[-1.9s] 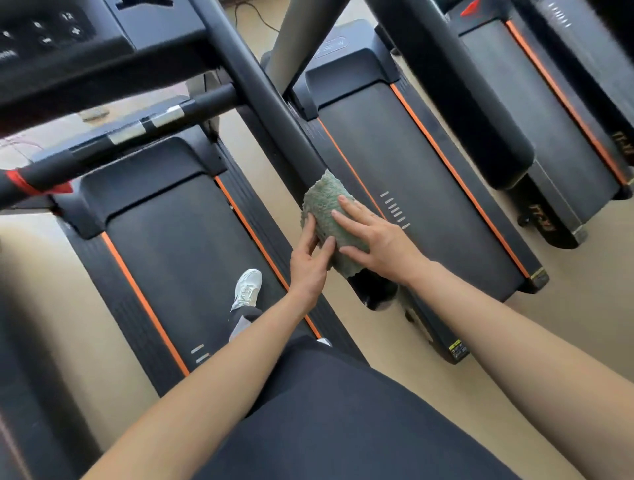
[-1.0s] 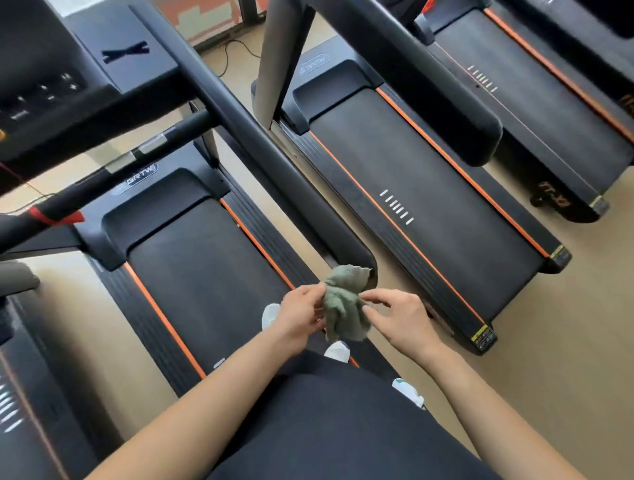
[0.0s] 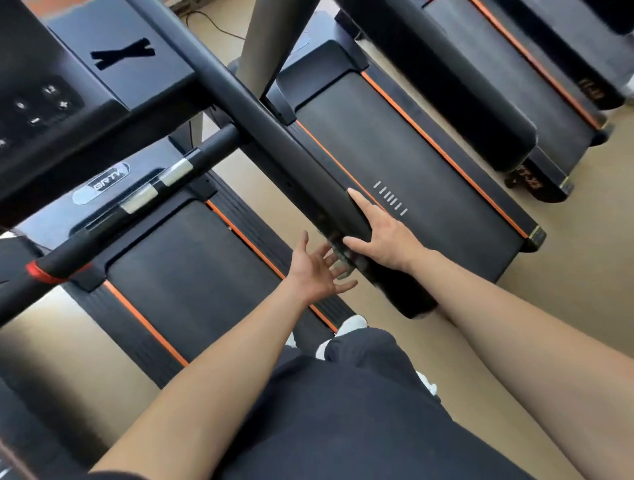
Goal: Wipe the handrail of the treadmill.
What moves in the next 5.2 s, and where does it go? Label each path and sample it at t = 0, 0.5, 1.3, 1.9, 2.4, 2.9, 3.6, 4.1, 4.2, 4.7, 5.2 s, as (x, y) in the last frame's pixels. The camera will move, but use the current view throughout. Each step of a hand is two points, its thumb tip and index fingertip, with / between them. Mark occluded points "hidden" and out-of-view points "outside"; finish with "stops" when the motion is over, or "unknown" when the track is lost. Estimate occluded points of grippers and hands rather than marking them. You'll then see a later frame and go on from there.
green cleaning cloth: (342, 261) (355, 274) (258, 178) (311, 229) (374, 297) (418, 324) (431, 289) (427, 291) (431, 295) (436, 307) (435, 299)
left hand: (310, 231)/(345, 240) (317, 237)/(352, 252) (243, 164)/(259, 166) (298, 215)/(320, 220) (357, 276)/(382, 279) (391, 303)/(407, 312) (423, 285)/(428, 269) (424, 285)/(429, 273) (436, 291)/(433, 279) (439, 315)/(436, 297) (435, 308)/(434, 286)
right hand: (346, 240)/(351, 187) (344, 239)/(350, 188) (345, 237)/(353, 187) (345, 237)/(350, 188) (347, 241)/(356, 194) (408, 265)/(406, 257) (437, 290)/(445, 278) (430, 296)/(432, 280) (434, 299)/(436, 283) (435, 315)/(442, 295) (435, 313)/(438, 287)

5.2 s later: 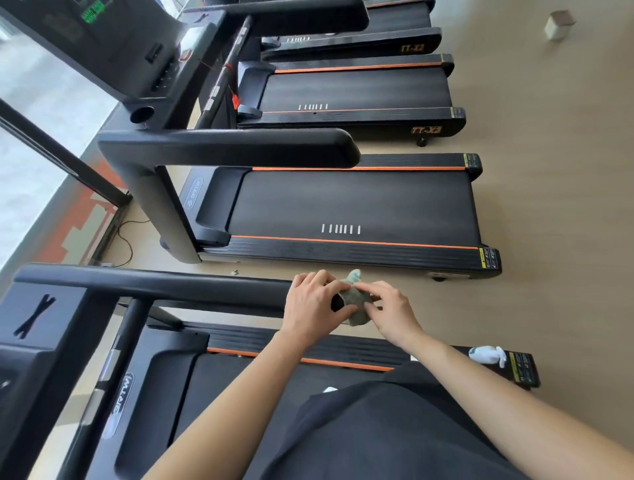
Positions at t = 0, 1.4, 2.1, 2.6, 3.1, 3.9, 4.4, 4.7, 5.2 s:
green cleaning cloth: (355, 298) (163, 287) (116, 338) (92, 402) (102, 363) (43, 299) (21, 316) (38, 338) (61, 471)
left hand: (354, 306)/(345, 290) (159, 298)/(150, 300) (107, 361)/(104, 369) (75, 419)/(66, 441) (90, 372)/(86, 373) (35, 314)/(22, 318) (23, 338)/(18, 338) (27, 364)/(31, 366) outside
right hand: (368, 307)/(353, 287) (179, 289)/(170, 279) (136, 340)/(119, 337) (103, 399)/(96, 398) (117, 340)/(106, 343) (55, 291)/(49, 288) (40, 312)/(28, 312) (66, 334)/(58, 336) (75, 455)/(76, 456)

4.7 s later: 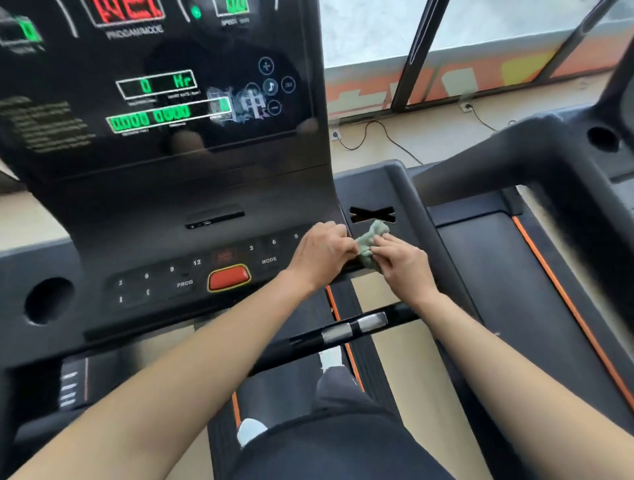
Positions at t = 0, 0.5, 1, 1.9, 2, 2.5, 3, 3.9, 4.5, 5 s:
green cleaning cloth: (369, 243) (288, 347) (310, 343) (299, 370) (312, 364) (282, 371) (347, 346) (356, 350) (325, 313) (282, 352)
left hand: (351, 257)/(350, 261) (273, 356)/(274, 352) (258, 373)/(254, 346) (237, 377)/(251, 351) (240, 376)/(252, 351) (253, 369)/(254, 350) (259, 366)/(256, 356) (255, 364)/(253, 354) (248, 372)/(245, 357) (232, 378)/(235, 365)
right hand: (377, 258)/(372, 252) (302, 350)/(302, 351) (338, 358)/(323, 343) (322, 345)/(298, 347) (333, 342)/(308, 343) (296, 360)/(272, 353) (362, 338)/(342, 327) (371, 335)/(354, 330) (321, 337)/(342, 358) (296, 373)/(283, 366)

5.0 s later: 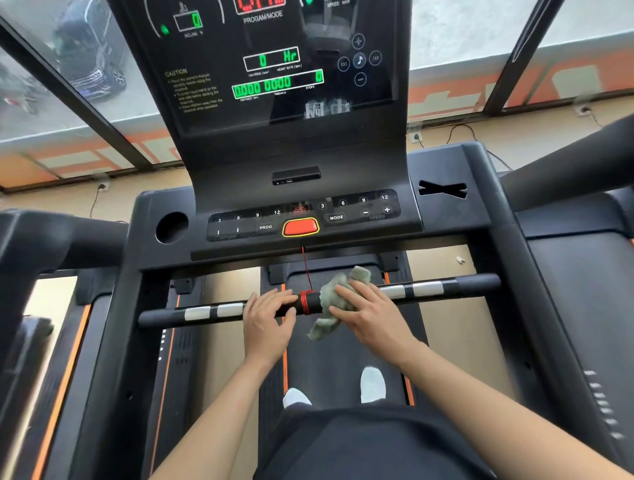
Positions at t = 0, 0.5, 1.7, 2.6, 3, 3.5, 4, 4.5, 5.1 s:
green cleaning cloth: (337, 298) (367, 293) (324, 329) (291, 325) (262, 329) (287, 326) (216, 329) (230, 331) (289, 328)
left hand: (292, 310)/(296, 301) (298, 313)/(295, 302) (326, 340)/(329, 304) (276, 323)/(276, 316) (251, 325)/(254, 321) (243, 317)/(279, 314) (174, 332)/(206, 318) (196, 327)/(222, 319) (269, 323)/(283, 318)
right hand: (347, 317)/(336, 311) (372, 310)/(366, 306) (335, 337)/(322, 312) (315, 309)/(284, 290) (313, 310)/(285, 290) (312, 311)/(286, 290) (307, 316)/(288, 289) (305, 314)/(292, 290) (327, 318)/(306, 292)

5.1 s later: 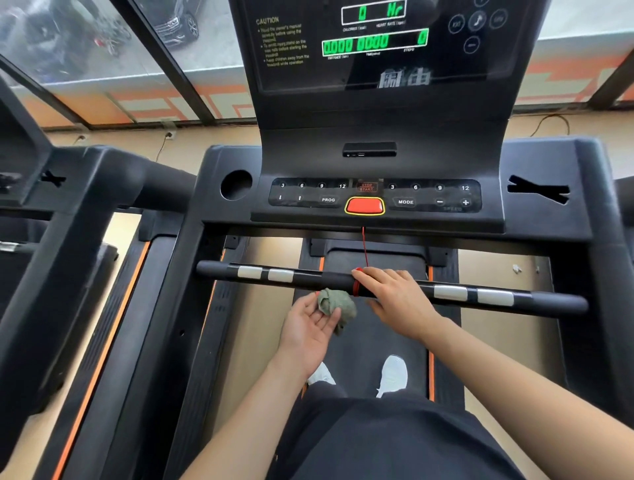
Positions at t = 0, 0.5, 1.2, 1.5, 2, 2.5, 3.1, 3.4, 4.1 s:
green cleaning cloth: (337, 306) (340, 266) (243, 281) (227, 244) (215, 249) (211, 239) (204, 241) (178, 191) (206, 239)
left hand: (318, 296)/(332, 295) (335, 282)/(338, 274) (208, 299)/(207, 290) (175, 297)/(165, 282) stops
right hand: (375, 304)/(358, 273) (368, 297)/(358, 265) (256, 287)/(253, 280) (237, 248)/(238, 247) (215, 245)/(210, 246) (217, 237)/(216, 236) (207, 242)/(200, 238) (187, 186)/(182, 180) (223, 247)/(214, 243)

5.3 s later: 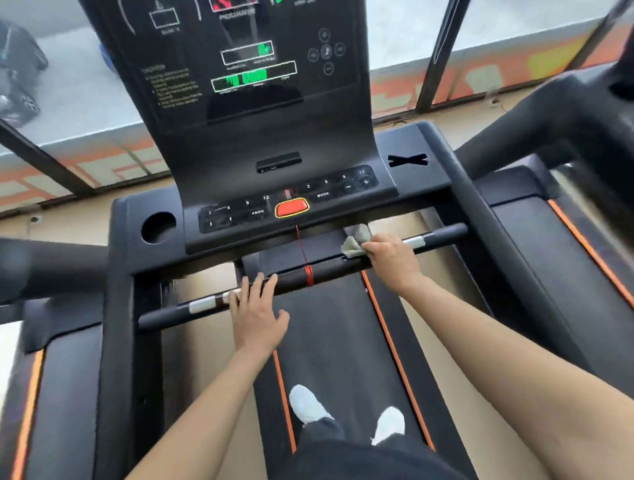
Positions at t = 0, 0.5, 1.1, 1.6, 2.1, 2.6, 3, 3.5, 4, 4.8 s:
green cleaning cloth: (357, 241) (415, 309) (540, 439) outside outside outside outside outside outside outside
left hand: (279, 317)/(270, 282) (384, 316)/(377, 298) (575, 450)/(545, 435) outside outside outside outside outside outside outside
right hand: (375, 252)/(367, 251) (430, 326)/(426, 312) (538, 454)/(563, 429) outside outside outside outside outside outside outside

